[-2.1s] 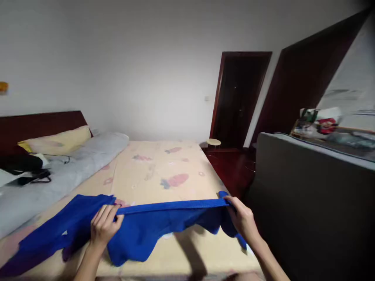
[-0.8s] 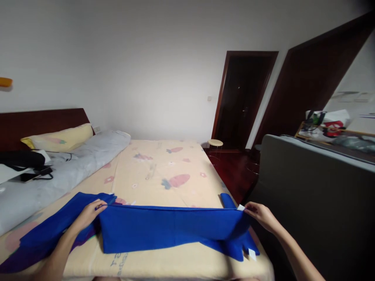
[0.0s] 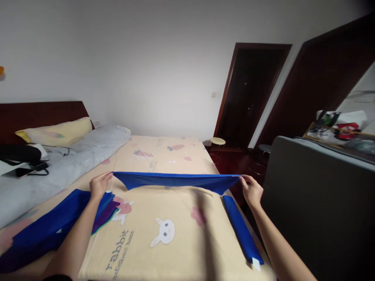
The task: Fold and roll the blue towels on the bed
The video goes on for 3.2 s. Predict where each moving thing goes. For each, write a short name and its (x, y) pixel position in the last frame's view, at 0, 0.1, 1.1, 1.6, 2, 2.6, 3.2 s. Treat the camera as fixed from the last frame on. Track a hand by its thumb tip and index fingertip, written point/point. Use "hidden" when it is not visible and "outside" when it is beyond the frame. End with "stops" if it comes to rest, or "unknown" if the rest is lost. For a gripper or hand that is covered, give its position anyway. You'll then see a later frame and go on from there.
blue towel: (175, 180) (174, 186) (170, 239) (170, 233) (170, 236) (171, 238) (172, 228)
left hand: (111, 175)/(111, 175) (110, 190)/(109, 189) (89, 260)/(91, 260) (165, 251)/(167, 235) (112, 255)/(114, 236) (126, 236)/(123, 225) (161, 220)/(162, 210)
right hand: (240, 178)/(240, 177) (239, 191)/(239, 191) (248, 277)/(244, 271) (180, 252)/(178, 235) (223, 261)/(225, 245) (211, 235)/(214, 223) (182, 222)/(181, 211)

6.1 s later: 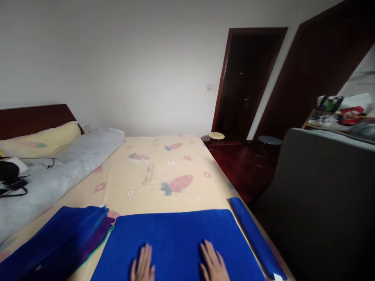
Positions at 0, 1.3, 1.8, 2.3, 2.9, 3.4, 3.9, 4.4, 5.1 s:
blue towel: (176, 246) (180, 243) (180, 235) (176, 234) (172, 228) (160, 240) (163, 238) (164, 236) (161, 239)

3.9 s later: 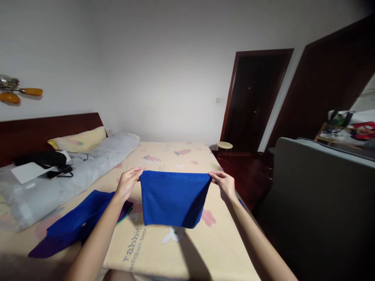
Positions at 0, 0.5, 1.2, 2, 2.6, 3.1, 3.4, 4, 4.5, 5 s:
blue towel: (175, 198) (175, 199) (173, 201) (173, 183) (176, 219) (176, 233) (177, 227) (177, 232) stops
left hand: (144, 171)/(144, 169) (147, 174)/(147, 171) (143, 178)/(142, 178) (149, 164)/(148, 165) (145, 250)/(151, 248) (138, 272)/(145, 263) (169, 257)/(174, 240) (165, 252)/(166, 236) (155, 253)/(157, 238) (170, 239)/(170, 226)
right hand: (208, 172)/(211, 173) (209, 172)/(210, 171) (205, 175)/(207, 177) (197, 163)/(195, 162) (207, 245)/(202, 245) (214, 277)/(206, 271) (186, 255)/(178, 240) (191, 258)/(189, 241) (198, 257)/(198, 243) (185, 241)/(185, 228)

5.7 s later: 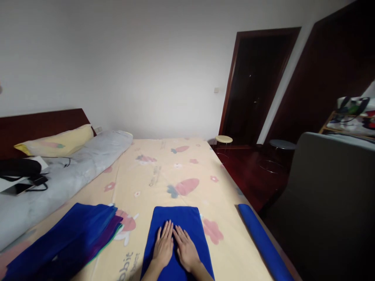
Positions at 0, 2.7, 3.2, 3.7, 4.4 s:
blue towel: (177, 238) (176, 253) (176, 249) (176, 248) (176, 246)
left hand: (169, 237)/(174, 224) outside (141, 278)/(141, 278) outside/(143, 275) (139, 275)/(143, 269)
right hand: (178, 246)/(172, 229) outside (211, 277)/outside outside outside/(208, 269)

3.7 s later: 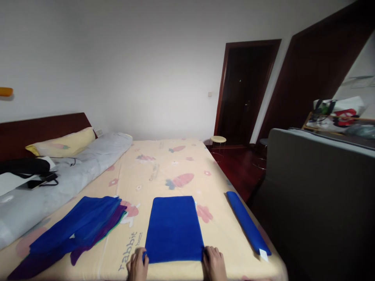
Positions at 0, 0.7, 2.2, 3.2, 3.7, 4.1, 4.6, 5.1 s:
blue towel: (174, 229) (174, 227) (174, 227) (176, 233) (176, 231) (176, 232) (176, 233) (177, 238)
left hand: (143, 256)/(147, 251) (143, 250)/(146, 246) (140, 261)/(151, 249) (143, 255)/(147, 250) (172, 267)/(176, 247) (153, 267)/(157, 250) (147, 263)/(154, 254) (149, 251)/(151, 243)
right hand: (205, 252)/(204, 253) (202, 253)/(201, 243) (204, 256)/(196, 246) (206, 249)/(204, 242) (184, 265)/(179, 248) (203, 266)/(199, 249) (207, 257)/(200, 250) (205, 249)/(201, 239)

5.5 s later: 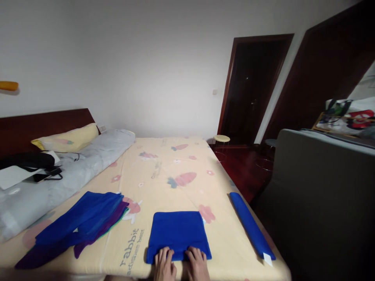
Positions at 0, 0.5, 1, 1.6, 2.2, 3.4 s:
blue towel: (178, 236) (178, 236) (178, 235) (179, 244) stops
left hand: (168, 265)/(174, 252) (145, 265)/(154, 249) (145, 260)/(153, 249) (152, 251)/(156, 243) (149, 265)/(157, 248) (163, 248)/(166, 238)
right hand: (189, 266)/(184, 253) (207, 260)/(201, 249) (210, 256)/(201, 244) (203, 250)/(200, 240) (207, 265)/(198, 247) (191, 243)/(187, 235)

